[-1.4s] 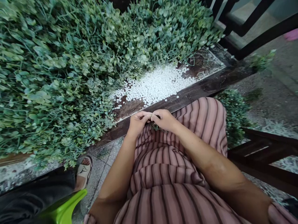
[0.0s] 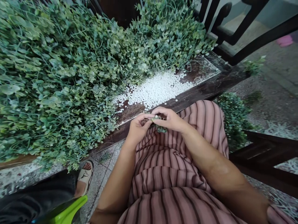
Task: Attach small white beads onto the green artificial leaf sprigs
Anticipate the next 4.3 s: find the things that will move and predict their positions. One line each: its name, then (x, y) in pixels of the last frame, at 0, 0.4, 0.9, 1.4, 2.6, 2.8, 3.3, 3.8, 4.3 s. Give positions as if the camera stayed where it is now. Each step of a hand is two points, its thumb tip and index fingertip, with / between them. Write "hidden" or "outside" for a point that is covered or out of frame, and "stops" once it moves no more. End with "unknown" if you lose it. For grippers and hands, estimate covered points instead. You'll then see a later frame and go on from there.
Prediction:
green artificial leaf sprig: (160, 125) (154, 122) (154, 120) (155, 119) (156, 120) stops
left hand: (153, 121)/(155, 117) (151, 118)/(149, 112) (149, 116)/(148, 110) (145, 109)/(147, 109) (152, 114)/(151, 112) (151, 114)/(150, 112) (151, 114)/(151, 112) (152, 114)/(151, 112) (154, 115)/(154, 113)
right hand: (154, 121)/(152, 116) (154, 120)/(153, 120) (153, 115)/(154, 118) (153, 114)/(154, 118) (155, 114)/(154, 118) stops

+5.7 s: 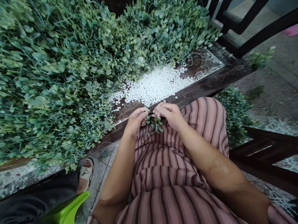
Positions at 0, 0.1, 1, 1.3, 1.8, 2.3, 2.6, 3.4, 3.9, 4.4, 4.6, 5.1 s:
small white bead: hidden hidden hidden (142, 104) (149, 109) (149, 110) (148, 111) (149, 112) stops
left hand: (150, 112)/(148, 112) (151, 113)/(150, 111) (145, 108)/(147, 108) (143, 106)/(143, 105) (150, 111)/(148, 109) (150, 112)/(149, 109) (148, 111)/(146, 110) (149, 112)/(148, 112) (149, 113)/(148, 112) stops
right hand: (156, 108)/(158, 117) (153, 109)/(155, 110) (154, 109)/(154, 114) (154, 108)/(154, 114) (152, 111)/(151, 117) (152, 112)/(152, 117) (152, 113)/(152, 118) (150, 114)/(151, 119) (151, 114)/(153, 118) stops

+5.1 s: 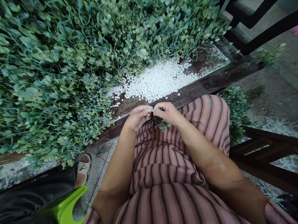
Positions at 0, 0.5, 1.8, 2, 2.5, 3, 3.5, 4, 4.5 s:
green artificial leaf sprig: (161, 123) (161, 124) (160, 124) (160, 124) (160, 125) (161, 124) (161, 124) (192, 109) hidden
left hand: (151, 111)/(151, 110) (153, 111)/(152, 110) (152, 109)/(150, 108) (152, 109)/(150, 109) (153, 110)/(150, 111) (153, 110)/(151, 110) (152, 109)/(150, 109) (136, 103)/(135, 101) (118, 85)/(114, 79)
right hand: (153, 111)/(156, 115) (152, 111)/(155, 116) (151, 108)/(152, 115) (151, 108)/(152, 115) (150, 109)/(153, 116) (150, 109)/(152, 116) (152, 110)/(152, 116) (192, 86)/(187, 90) (260, 88)/(255, 80)

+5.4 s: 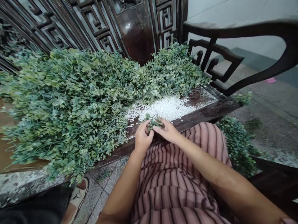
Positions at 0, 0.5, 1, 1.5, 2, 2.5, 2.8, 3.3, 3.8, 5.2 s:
green artificial leaf sprig: (155, 123) (164, 119) (162, 121) (160, 131) (160, 136) (158, 138) stops
green artificial leaf sprig: (149, 126) (139, 121) (37, 82) hidden hidden hidden hidden hidden hidden hidden
left hand: (151, 129)/(151, 120) (139, 124)/(139, 118) (46, 86)/(28, 75) (144, 123)/(146, 121) (150, 123)/(152, 122) (156, 128)/(155, 126) stops
right hand: (153, 127)/(152, 123) (168, 116)/(167, 118) (166, 116)/(165, 116) (163, 120)/(165, 125) (159, 127)/(163, 131) (158, 128)/(160, 132) stops

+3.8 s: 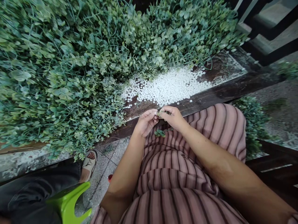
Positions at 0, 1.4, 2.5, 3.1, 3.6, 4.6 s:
green artificial leaf sprig: (162, 126) (160, 124) (160, 122) (160, 124) (161, 122) (161, 133)
left hand: (157, 113)/(156, 112) (156, 111)/(156, 110) (156, 112)/(155, 110) (158, 111)/(155, 113) (159, 111)/(156, 111) (162, 115)/(160, 117)
right hand: (159, 114)/(162, 118) (159, 113)/(161, 116) (160, 112)/(160, 114) stops

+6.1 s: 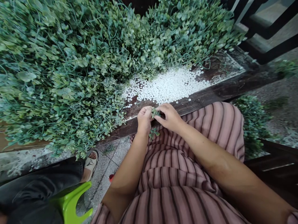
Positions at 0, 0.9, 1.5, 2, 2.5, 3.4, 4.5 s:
green artificial leaf sprig: (155, 121) (162, 133) (162, 133) (164, 133) (164, 133) (162, 133) (161, 133)
left hand: (153, 106)/(150, 110) (150, 110)/(150, 108) (152, 109)/(154, 109) (155, 112)/(152, 110) (156, 111)/(154, 110) (156, 110)/(154, 111) (159, 113)/(157, 111)
right hand: (155, 117)/(155, 114) (155, 113)/(158, 119) (155, 114)/(159, 120) (156, 114)/(160, 119) stops

